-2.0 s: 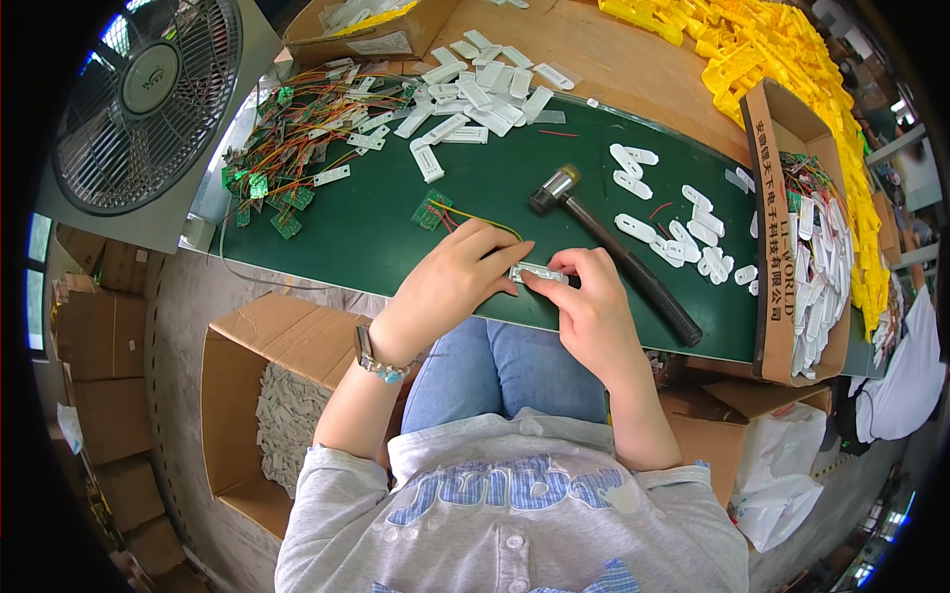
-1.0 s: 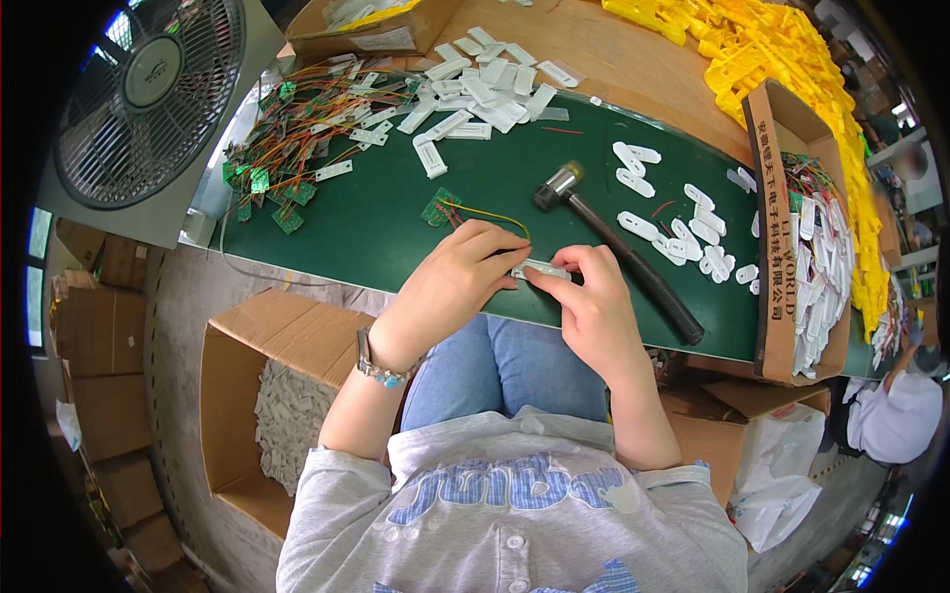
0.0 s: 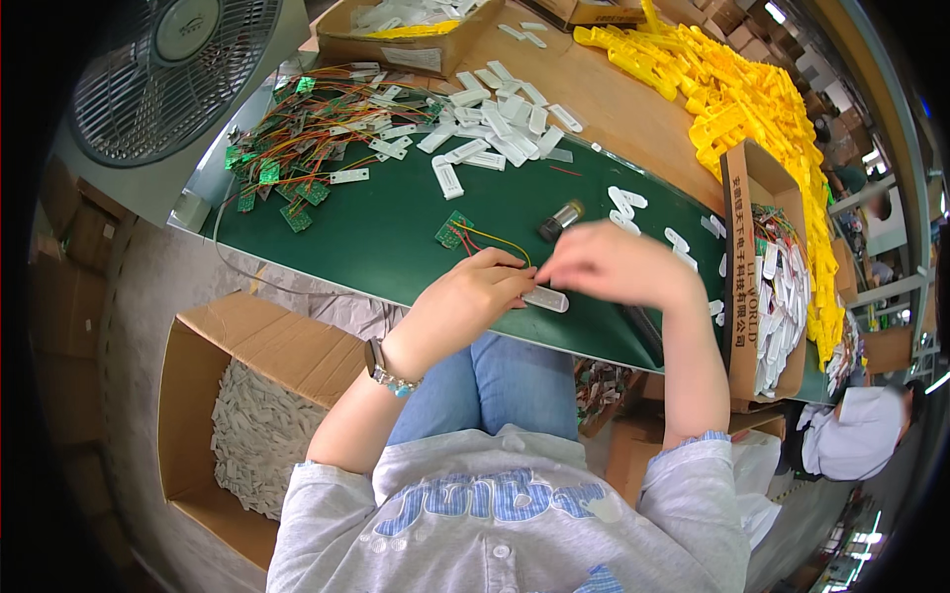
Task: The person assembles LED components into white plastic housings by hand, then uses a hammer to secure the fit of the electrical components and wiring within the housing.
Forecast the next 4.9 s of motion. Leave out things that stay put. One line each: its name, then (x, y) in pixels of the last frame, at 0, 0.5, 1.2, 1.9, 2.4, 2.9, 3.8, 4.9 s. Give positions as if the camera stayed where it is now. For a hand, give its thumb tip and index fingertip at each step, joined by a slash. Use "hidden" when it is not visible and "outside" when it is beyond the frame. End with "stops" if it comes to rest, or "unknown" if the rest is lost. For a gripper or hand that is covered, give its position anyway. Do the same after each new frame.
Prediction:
hammer with black handle: (631, 307) (631, 307) (631, 307) (631, 307) (631, 307) (631, 307) (631, 307) (724, 338)
translucent plastic cover: (558, 154) (566, 156) (535, 297) (535, 301) (537, 300) (539, 299) (538, 299) (548, 299)
right hand: (560, 275)/(547, 268) (584, 166)/(581, 161) (557, 317)/(543, 296) (548, 323)/(541, 301) (550, 322)/(548, 302) (549, 316)/(549, 299) (555, 323)/(548, 299) (667, 399)/(678, 379)

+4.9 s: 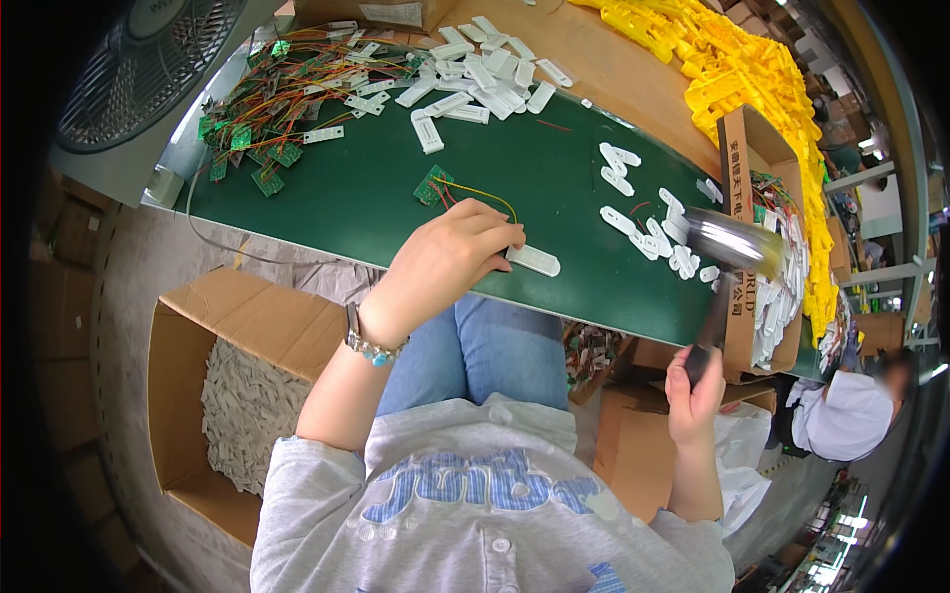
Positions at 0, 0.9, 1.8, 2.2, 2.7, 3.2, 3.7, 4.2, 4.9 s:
hammer with black handle: (718, 304) (577, 295) (625, 252) (604, 194) stops
white plastic housing: (533, 261) (528, 264) (532, 267) (522, 262) (516, 233) (554, 145) (547, 186) (547, 199) (548, 185)
green circuit board with wires and LED strip: (435, 187) (431, 190) (432, 195) (428, 178) (430, 178) (501, 178) (568, 181) (572, 178) (579, 174)
translucent plastic cover: (533, 259) (528, 262) (532, 267) (522, 262) (516, 233) (554, 145) (547, 186) (547, 199) (548, 185)
left hand: (504, 266)/(515, 241) (502, 269)/(501, 228) (501, 277)/(507, 238) (487, 254)/(500, 232) (501, 230)/(507, 212) (558, 124)/(565, 116) (548, 179)/(553, 177) (546, 187)/(552, 189) (548, 171)/(550, 176)
right hand: (659, 366)/(670, 346) (619, 355)/(630, 332) (643, 314)/(656, 297) (536, 285)/(551, 254) (521, 251)/(532, 224) (581, 133)/(594, 119) (563, 177)/(570, 155) (570, 206)/(565, 171) (564, 176)/(568, 161)

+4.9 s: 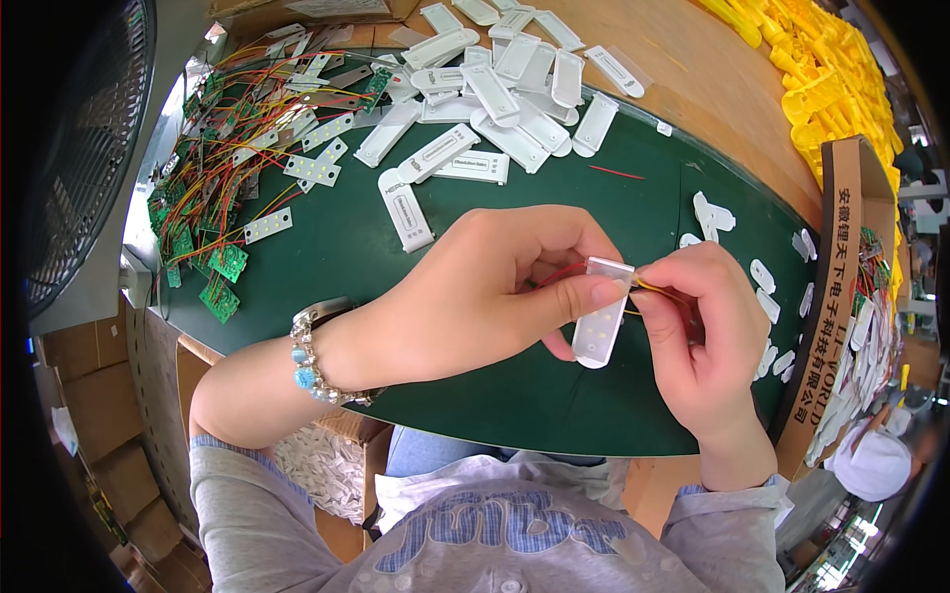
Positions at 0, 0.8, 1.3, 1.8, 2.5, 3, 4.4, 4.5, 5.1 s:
white plastic housing: (601, 313) (607, 321) (614, 285) (625, 283) (622, 269) (623, 280) (619, 353) (619, 328) (603, 263)
green circuit board with wires and LED strip: (653, 296) (632, 332) (663, 304) (597, 319) (607, 323) (645, 329) (629, 407) (632, 383) (585, 314)
translucent plastic cover: (601, 313) (607, 321) (614, 285) (623, 283) (619, 269) (620, 280) (618, 353) (618, 328) (603, 263)
left hand: (603, 291)/(606, 285) (616, 324)/(604, 320) (612, 285)/(611, 246) (601, 288)/(615, 200) (579, 287)/(630, 214) (585, 302)/(650, 225) (558, 294)/(620, 267) (564, 292)/(627, 265) (586, 266)/(603, 237)
right hand: (629, 289)/(639, 279) (648, 312)/(644, 293) (606, 305)/(628, 245) (602, 306)/(623, 243) (600, 308)/(625, 244) (593, 310)/(637, 250) (575, 339)/(622, 314) (570, 333)/(610, 309) (628, 289)/(653, 242)

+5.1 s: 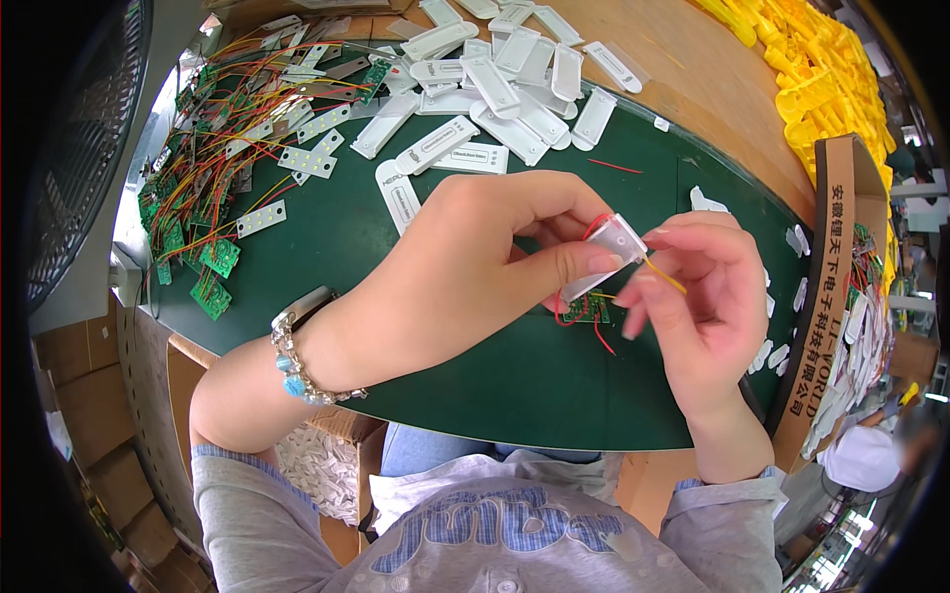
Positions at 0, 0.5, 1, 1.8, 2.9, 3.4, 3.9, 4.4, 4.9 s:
white plastic housing: (604, 256) (609, 268) (611, 279) (605, 275) (611, 294) (617, 270) (613, 302) (613, 317) (586, 259)
green circuit board with wires and LED strip: (586, 307) (614, 312) (614, 319) (623, 314) (620, 320) (607, 311) (601, 333) (595, 340) (601, 309)
translucent plastic cover: (604, 256) (609, 268) (611, 279) (605, 275) (611, 294) (617, 273) (613, 303) (613, 318) (586, 259)
left hand: (588, 259)/(604, 231) (605, 260)/(612, 245) (609, 265)/(612, 261) (610, 256)/(607, 256) (606, 291)/(600, 270) (595, 277)/(607, 258) (573, 281)/(603, 289) (571, 278)/(601, 300) (567, 280)/(573, 203)
right hand: (630, 282)/(656, 235) (648, 263)/(655, 253) (643, 277)/(653, 272) (637, 273)/(645, 266) (632, 284)/(635, 295) (646, 295)/(628, 318) (636, 333)/(629, 355) (632, 343)/(625, 361) (617, 297)/(648, 295)

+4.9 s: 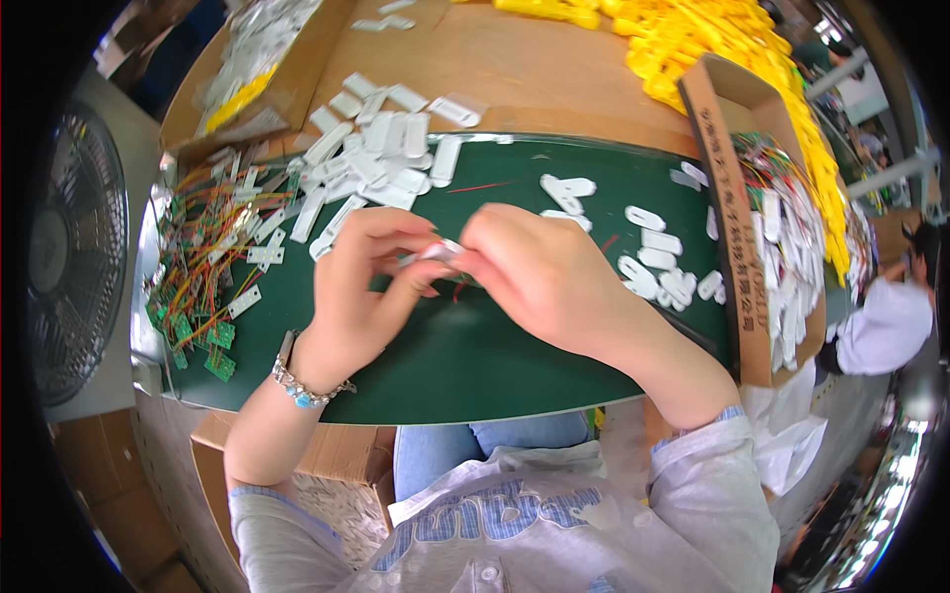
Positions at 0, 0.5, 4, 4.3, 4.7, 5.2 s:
white plastic housing: (433, 255) (718, 480) hidden hidden hidden hidden
green circuit board with wires and LED strip: (459, 285) (687, 508) hidden hidden hidden hidden
translucent plastic cover: (433, 255) (718, 480) hidden hidden hidden hidden
white plastic housing: hidden hidden hidden (388, 131) (520, 195) (474, 328)
left hand: (439, 276)/(416, 224) (358, 349)/(357, 302) unknown
right hand: (455, 271)/(483, 262) (742, 458)/(732, 460) (390, 156)/(390, 143) (392, 145)/(391, 122) (534, 185)/(502, 171) (498, 354)/(470, 329)

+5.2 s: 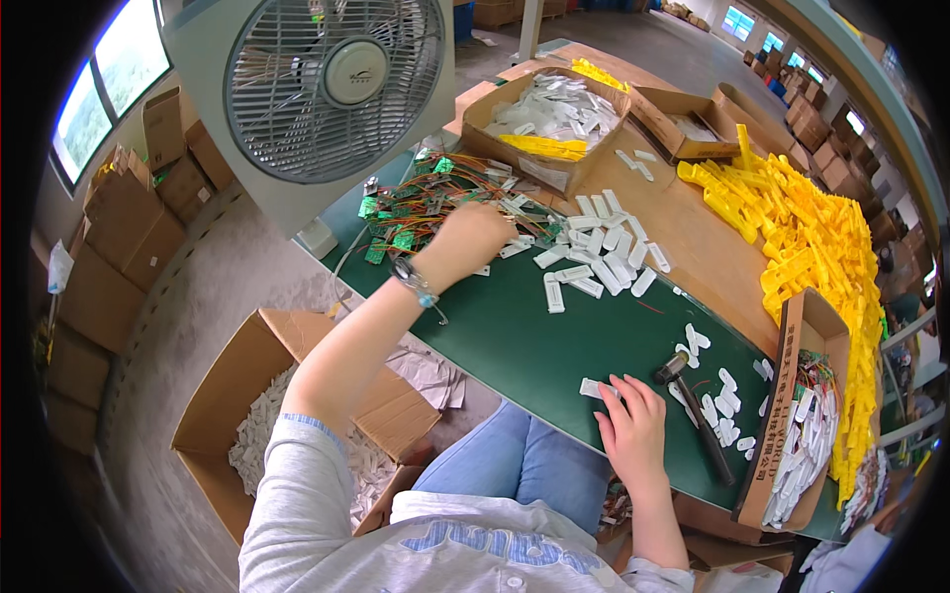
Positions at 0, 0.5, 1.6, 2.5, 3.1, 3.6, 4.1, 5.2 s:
green circuit board with wires and LED strip: hidden (444, 146) (506, 322) (502, 330) (508, 335) (498, 347) (498, 359) (513, 348)
left hand: (498, 242)/(505, 237) (426, 27)/(424, 13) (562, 407)/(589, 389) (549, 394)/(561, 383) (559, 402)/(575, 389) (557, 404)/(574, 390) (553, 410)/(571, 396) (571, 407)/(588, 388)
right hand: (597, 418)/(600, 387) (601, 409)/(615, 374) (602, 410)/(606, 385) (599, 421)/(591, 398) stops

